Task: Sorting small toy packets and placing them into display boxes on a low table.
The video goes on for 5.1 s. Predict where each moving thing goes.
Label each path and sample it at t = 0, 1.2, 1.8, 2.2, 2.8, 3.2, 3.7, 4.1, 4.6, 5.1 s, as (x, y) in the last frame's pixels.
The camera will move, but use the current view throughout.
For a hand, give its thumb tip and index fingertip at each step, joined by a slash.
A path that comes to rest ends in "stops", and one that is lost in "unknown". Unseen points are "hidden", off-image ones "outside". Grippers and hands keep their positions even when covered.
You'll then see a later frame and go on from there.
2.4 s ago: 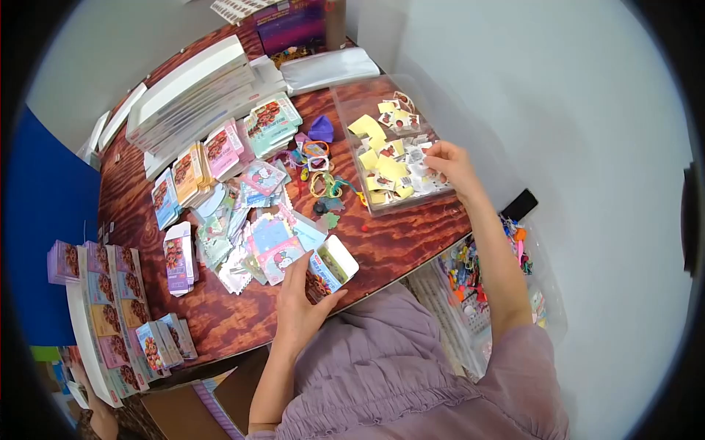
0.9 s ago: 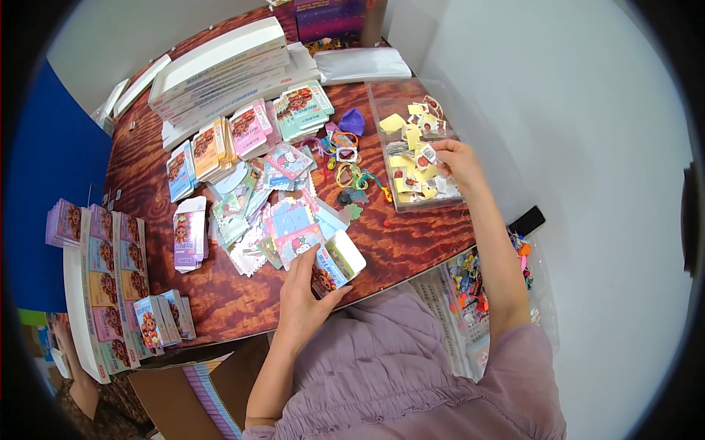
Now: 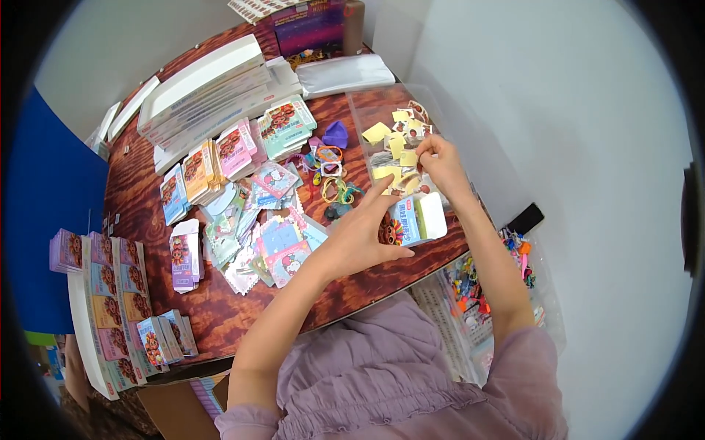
small blue printed box: (412, 221) (399, 206) (318, 254) (243, 297) (222, 322) (266, 333) (287, 326) (290, 330) (291, 345) (163, 342)
left hand: (406, 253)/(398, 195) (405, 236)/(381, 185) (340, 270)/(292, 237) (271, 300)/(223, 285) (256, 329)/(214, 321) (266, 344)/(234, 318) (285, 336)/(255, 310) (288, 343)/(250, 307) (285, 350)/(270, 327) (171, 349)/(131, 332)
right hand: (420, 154)/(416, 154) (427, 170)/(427, 168) (323, 237)/(312, 224) (241, 278)/(225, 273) (242, 334)/(227, 321) (265, 308)/(259, 305) (291, 305)/(286, 299) (290, 295)/(291, 295) (302, 323)/(287, 320) (167, 325)/(167, 317)

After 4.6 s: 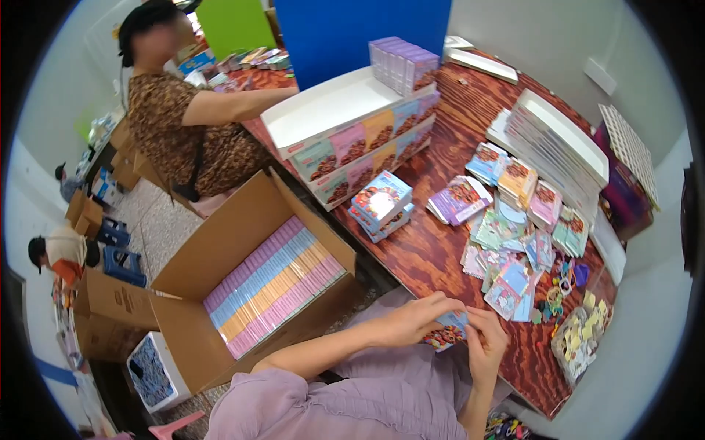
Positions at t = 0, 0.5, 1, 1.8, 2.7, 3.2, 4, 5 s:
small blue printed box: (446, 330) (400, 211) (392, 193) hidden hidden hidden hidden hidden
stack of small blue boxes: (382, 206) (382, 206) (382, 206) (423, 218) (340, 66) (351, 83) (360, 73) (369, 85)
left hand: (440, 327)/(462, 308) (408, 225)/(390, 170) (404, 194)/(400, 189) (437, 252)/(396, 191) (374, 87)/(304, 52) (373, 94)/(320, 66) (384, 96)/(339, 56) (348, 46)/(343, 52)
right hand: (468, 329)/(468, 317) (418, 211)/(421, 207) (416, 224)/(410, 223) (452, 205)/(434, 196) (359, 31)/(341, 45) (373, 50)/(354, 61) (387, 99)/(380, 81) (328, 125)/(338, 108)

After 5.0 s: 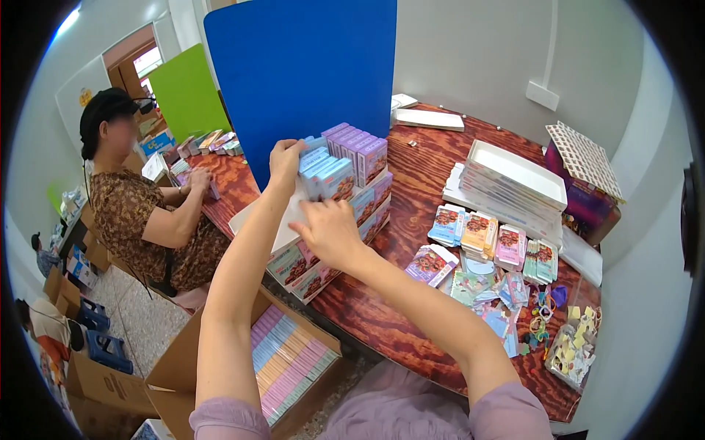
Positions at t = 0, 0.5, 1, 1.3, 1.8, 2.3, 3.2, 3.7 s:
stack of small blue boxes: (325, 173) (342, 168) (330, 168) (327, 166) (338, 168) stops
left hand: (300, 135)/(296, 140) (312, 131)/(294, 144) (301, 136)/(296, 149) (318, 139)/(284, 144) (410, 241)/(404, 203) (453, 288)/(454, 259) (481, 238)/(464, 217) (479, 248)/(463, 206)
right hand: (293, 227)/(299, 208) (389, 147)/(408, 136) (381, 160)/(389, 152) (391, 254)/(386, 245) (424, 364)/(417, 360) outside (478, 369)/(480, 369) (478, 370)/(480, 370)

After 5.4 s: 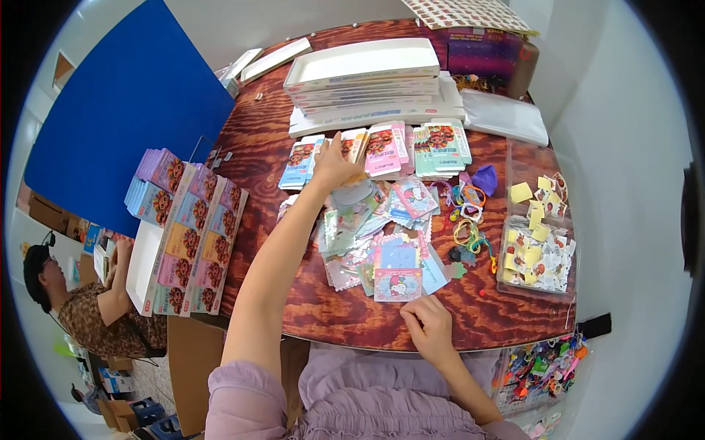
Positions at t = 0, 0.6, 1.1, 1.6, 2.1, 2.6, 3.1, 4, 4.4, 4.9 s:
bunch of flat orange cartons: (351, 147) (342, 139) (321, 154) (285, 237) (298, 285) (292, 295) stops
small orange printed box: hidden hidden hidden hidden hidden hidden (330, 337) (365, 360) (376, 355) (373, 362)
left hand: (362, 169)/(338, 133) (352, 160)/(333, 125) (326, 163)/(313, 132) (294, 261)/(288, 215) (321, 315)/(290, 282) (350, 311)/(346, 297) (300, 330)/(354, 310) (365, 357)/(380, 341) (367, 359)/(362, 332) (366, 362)/(355, 332)
right hand: (406, 313)/(408, 312) (407, 313)/(409, 312) (406, 312)/(408, 312) (380, 257)/(385, 256) (361, 180)/(359, 174) (354, 174)/(347, 168) (353, 370)/(344, 361) (380, 357)/(375, 340) (396, 341)/(391, 330) (388, 352)/(385, 345)

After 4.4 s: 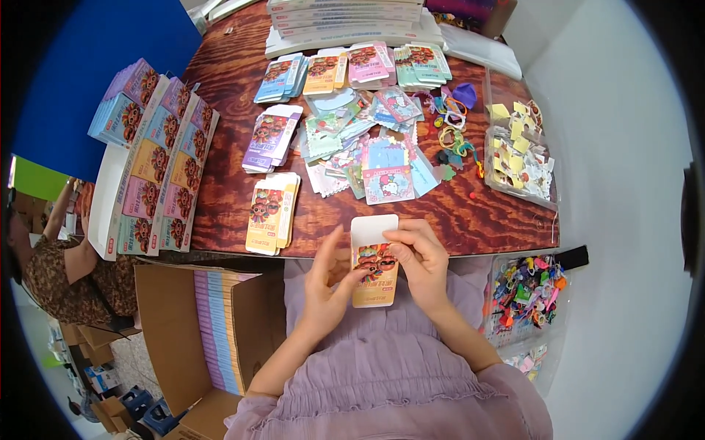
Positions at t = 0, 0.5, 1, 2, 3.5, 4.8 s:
small orange printed box: (374, 264) (371, 274) (368, 279) (341, 231) (361, 223) (423, 162)
small teal toy: hidden hidden hidden hidden (451, 151) (490, 153)
yellow-green cord bracelet: (451, 139) (451, 139) (451, 139) (451, 139) (440, 161) (456, 165)
left hand: (364, 271)/(356, 239) (362, 277)/(347, 242) (363, 276)/(352, 233) (345, 256)/(321, 213) (366, 250)/(345, 207) (414, 172)/(432, 152)
right hand: (395, 244)/(388, 232) (388, 257)/(383, 250) (388, 259)/(383, 249) (402, 189)/(398, 164) (457, 152)/(463, 150) (495, 154)/(491, 149)

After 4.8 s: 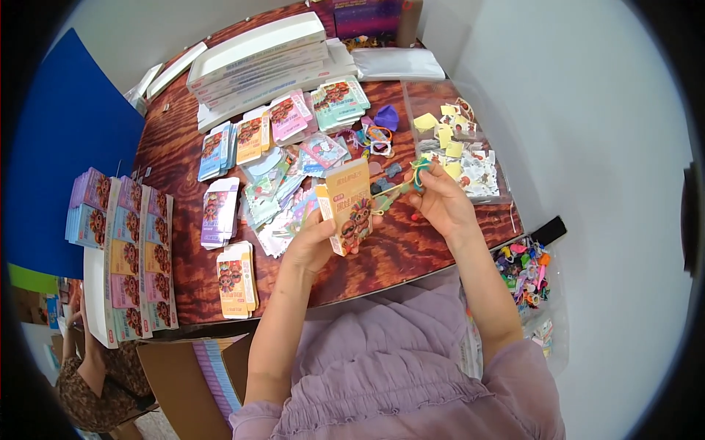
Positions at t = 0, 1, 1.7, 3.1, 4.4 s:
small orange printed box: (349, 207) (330, 213) (318, 224) (320, 244) (359, 234)
small teal toy: (420, 173) (424, 198) (410, 205) (386, 273) (418, 246)
yellow-green cord bracelet: (388, 196) (379, 204) (369, 214) (363, 260) (364, 264)
left hand: (337, 223)/(361, 190) (305, 227)/(343, 194) (290, 239)/(329, 207) (282, 251)/(342, 227) (342, 234)/(366, 222)
right hand: (424, 172)/(420, 168) (429, 198)/(428, 193) (416, 205)/(411, 196) (389, 267)/(388, 262) (420, 241)/(422, 237)

